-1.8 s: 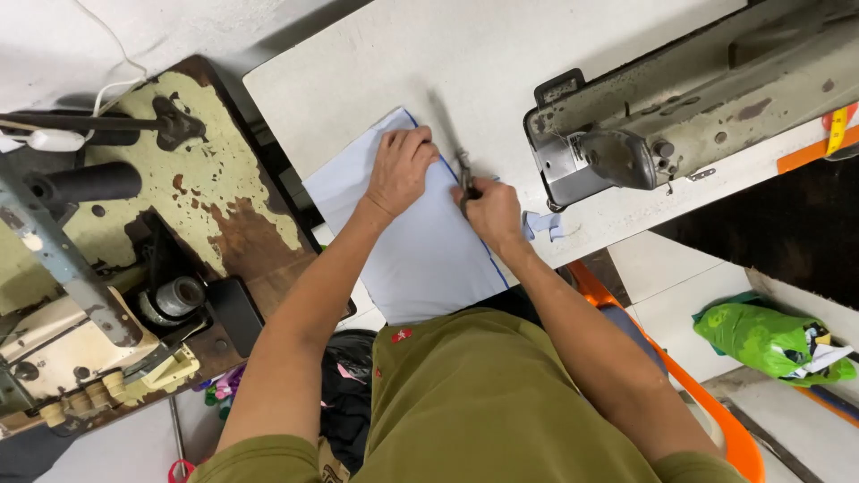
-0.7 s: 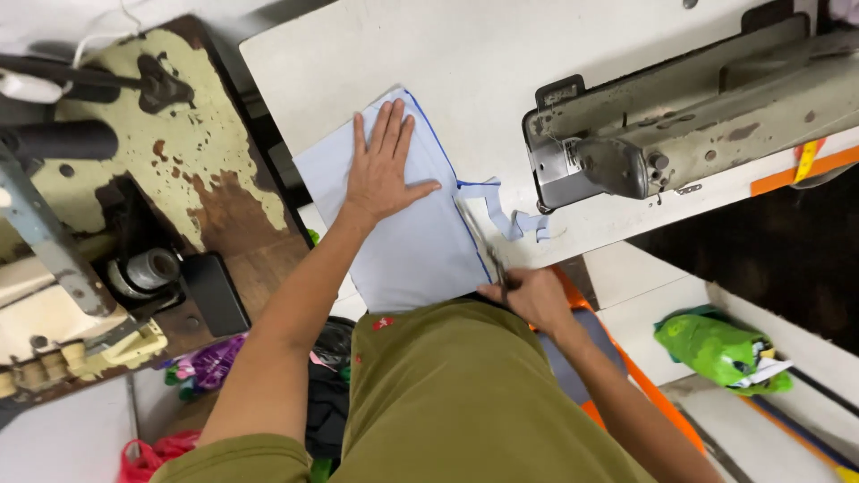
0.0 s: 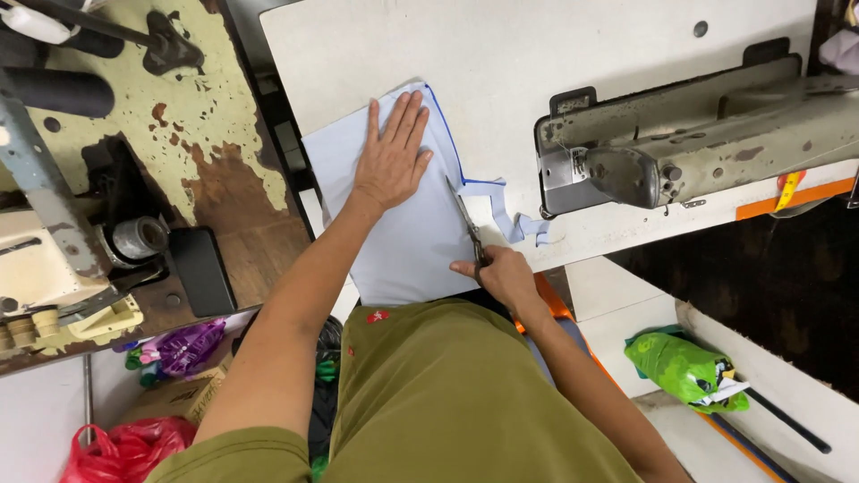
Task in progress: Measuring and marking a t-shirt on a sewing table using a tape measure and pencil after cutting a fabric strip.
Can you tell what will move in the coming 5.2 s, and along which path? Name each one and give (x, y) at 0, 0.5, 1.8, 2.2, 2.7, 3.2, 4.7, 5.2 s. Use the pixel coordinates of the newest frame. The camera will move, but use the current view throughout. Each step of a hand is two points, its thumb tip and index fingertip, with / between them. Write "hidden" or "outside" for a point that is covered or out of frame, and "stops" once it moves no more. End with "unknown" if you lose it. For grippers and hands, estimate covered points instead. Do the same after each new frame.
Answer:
light blue t-shirt with red collar: (400, 215) (401, 214) (397, 216) (396, 214) (397, 216) (413, 207) (394, 190) (393, 195)
metal tailor scissors: (474, 235) (472, 233) (450, 179) (446, 167) (437, 155) hidden (652, 203) (652, 203)
light blue fabric strip: (510, 220) (510, 220) (510, 220) (510, 220) (510, 220) (561, 264) (596, 308) (596, 308)
left hand: (433, 151)/(429, 109) (430, 149)/(426, 107) (419, 140)/(409, 105) (416, 140)/(408, 105) (414, 143)/(409, 107) (420, 139)/(418, 107) (476, 203)/(462, 204) (469, 202)/(461, 203)
right hand: (450, 267)/(482, 276) (450, 263)/(484, 273) (430, 212)/(462, 227) (424, 197)/(455, 211) (414, 185)/(446, 200) (536, 315)/(537, 337) (467, 225)/(474, 231) (469, 215)/(475, 221)

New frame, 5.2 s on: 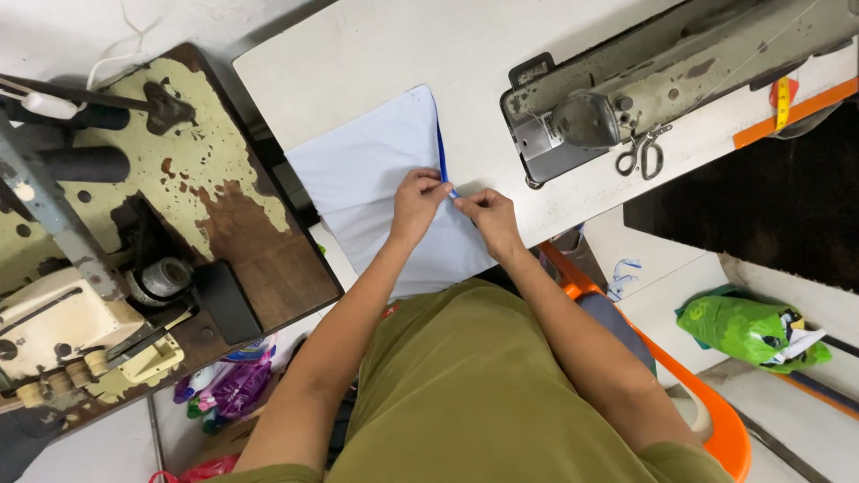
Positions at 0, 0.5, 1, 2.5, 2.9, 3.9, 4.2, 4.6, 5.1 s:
light blue t-shirt with red collar: (380, 192) (381, 192) (377, 197) (391, 191) (404, 179) (404, 183) (398, 193) (385, 172) (381, 164)
left hand: (451, 183)/(445, 186) (431, 188)/(433, 192) (434, 192)/(434, 194) (429, 188)/(430, 193) (428, 149)/(426, 150) (377, 107)/(368, 123) (369, 117)/(365, 124) (371, 121)/(366, 133) (384, 120)/(386, 125)
right hand: (456, 197)/(464, 202) (482, 192)/(484, 188) (445, 187)/(446, 189) (574, 251)/(571, 247) (519, 270)/(528, 244) unknown

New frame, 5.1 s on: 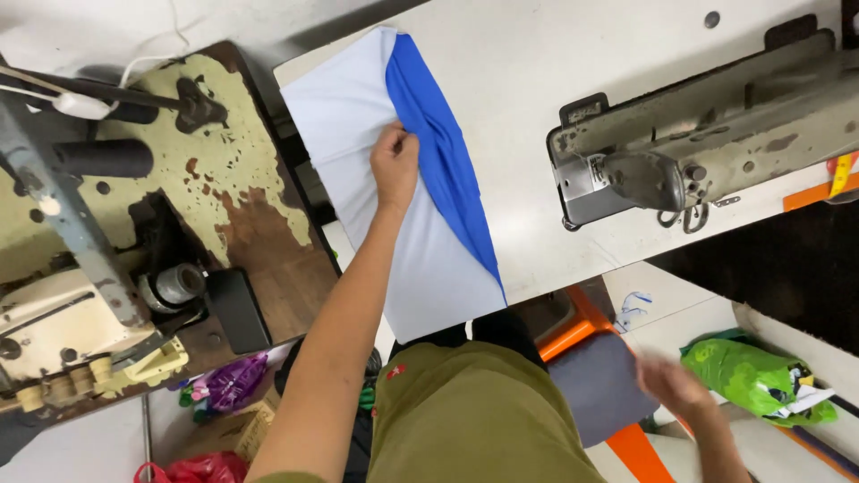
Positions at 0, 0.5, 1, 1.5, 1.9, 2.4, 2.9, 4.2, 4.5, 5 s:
light blue t-shirt with red collar: (403, 188) (427, 252) (496, 228) (507, 161) (510, 186) (508, 250) outside (601, 186) (552, 198) (536, 209)
left hand: (411, 144)/(413, 149) (523, 272)/(522, 268) (541, 183)/(529, 137) (635, 93)/(659, 76) (369, 154)/(323, 138) (360, 309)/(365, 288) (147, 369)/(143, 320) (504, 196)/(483, 176) (411, 188)/(406, 190) (377, 160)/(365, 140)
right hand: (629, 336)/(627, 355) (483, 204)/(493, 177) (616, 276)/(622, 278) (686, 184)/(714, 168) (662, 171)/(680, 159) (497, 385)/(484, 340) outside/(538, 460) (673, 221)/(677, 198) (641, 184)/(651, 159) (629, 152)/(649, 106)

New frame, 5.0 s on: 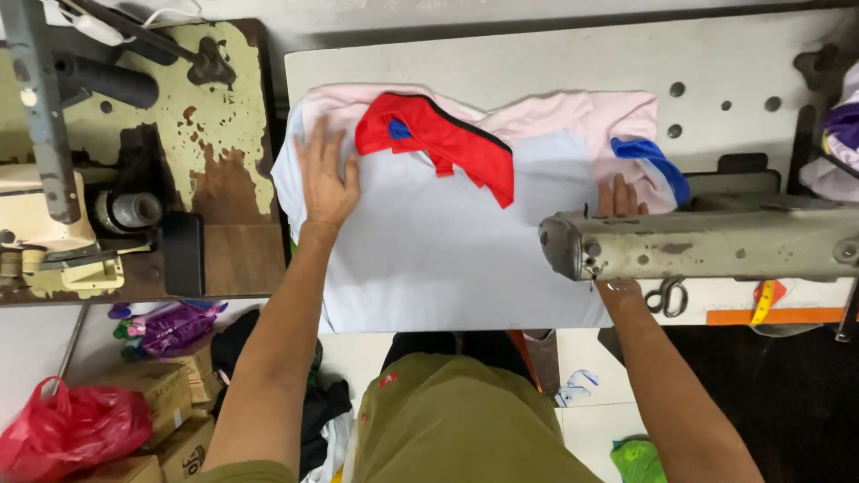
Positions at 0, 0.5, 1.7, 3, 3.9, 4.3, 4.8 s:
light blue t-shirt with red collar: (456, 228) (469, 186) (444, 207) (474, 250) (482, 255) stops
metal tailor scissors: (667, 295) hidden (678, 282) (709, 287) stops
yellow tape measure: (764, 302) (764, 302) (764, 302) (764, 302) (809, 264) (693, 339) (526, 358)
left hand: (347, 148)/(340, 126) (273, 63)/(243, 44) (321, 205)/(305, 217) (384, 239)/(363, 214) (490, 325)/(490, 300) (644, 341)/(637, 346) (388, 271)/(410, 272)
right hand: (575, 213)/(601, 177) (622, 144)/(671, 125) (660, 286)/(699, 278) (585, 278)/(622, 250) (755, 298)/(773, 293) (689, 350)/(681, 349) (597, 385)/(599, 374)

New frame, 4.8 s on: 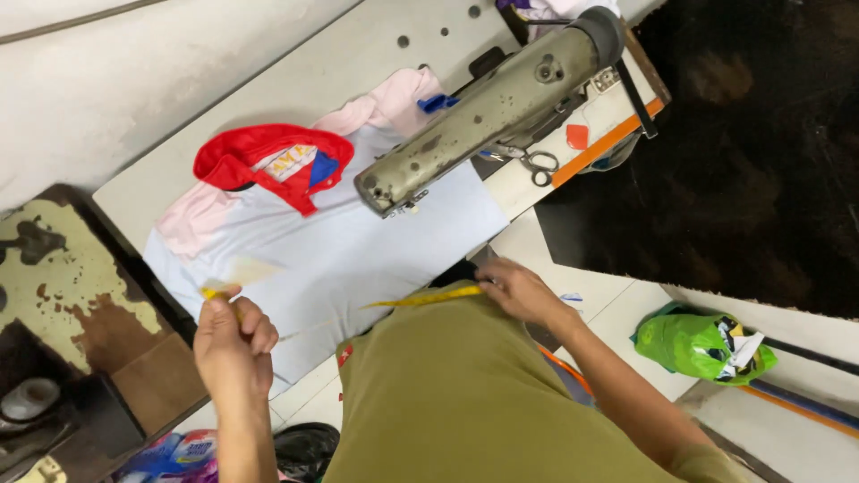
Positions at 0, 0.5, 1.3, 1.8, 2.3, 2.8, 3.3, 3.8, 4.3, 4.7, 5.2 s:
metal tailor scissors: (533, 161) (533, 161) (533, 161) (533, 161) (533, 161) (533, 161) (533, 161) (533, 161) (533, 161) (540, 152) (577, 170)
yellow tape measure: (409, 299) (319, 279) (352, 307) (403, 329) (375, 295) (380, 239) (405, 261) (401, 257) (393, 259) (339, 324) (304, 301)
left hand: (216, 294)/(237, 284) (308, 289)/(319, 293) (250, 324)/(252, 315) (335, 332)/(342, 306) (292, 340)/(287, 342) (279, 296)/(250, 278) (260, 381)/(238, 368) (334, 294)/(322, 279) (448, 207)/(444, 210) (378, 246)/(377, 243) (316, 239)/(310, 245)
right hand: (480, 284)/(479, 275) (450, 237)/(455, 204) (430, 302)/(424, 298) (438, 319)/(432, 316) (461, 246)/(459, 244) (455, 197)/(458, 197) (456, 199)/(460, 198) (457, 201)/(456, 199) (478, 195)/(473, 175) (501, 151)/(503, 137) (577, 173)/(581, 160)

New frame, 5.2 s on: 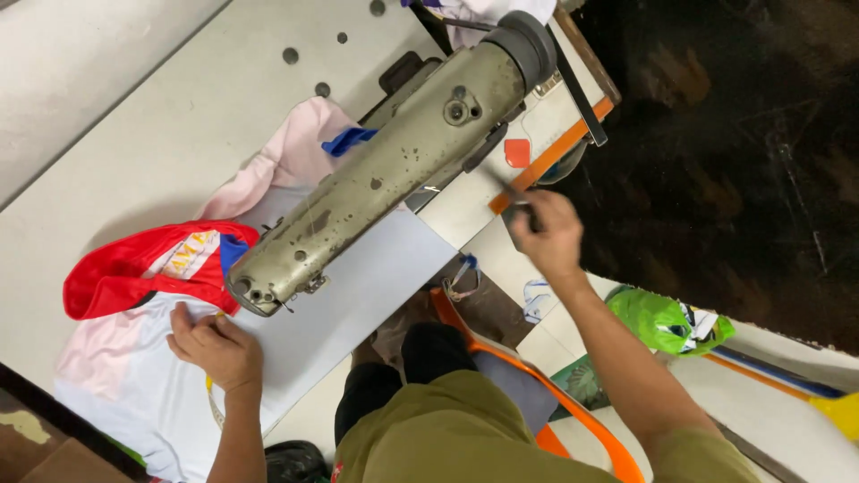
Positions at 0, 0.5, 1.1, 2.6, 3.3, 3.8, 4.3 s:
metal tailor scissors: (517, 201) (560, 143) (560, 143) (560, 143) hidden hidden hidden
yellow tape measure: (212, 396) (181, 378) (175, 374) (383, 263) (395, 240) (344, 231) (346, 227)
blue seam ripper: hidden hidden (438, 185) (504, 168) stops
left hand: (220, 314)/(215, 321) (198, 297)/(195, 304) (191, 297)/(186, 302) (387, 223)/(381, 225) (396, 233)/(392, 235) (342, 242)/(339, 244) (349, 240)/(349, 238)
right hand: (517, 207)/(519, 194) (483, 195)/(480, 190) (401, 223)/(403, 193) (391, 253)/(397, 217) (474, 370)/(482, 353) (439, 254)/(436, 245) (437, 250)/(437, 247)

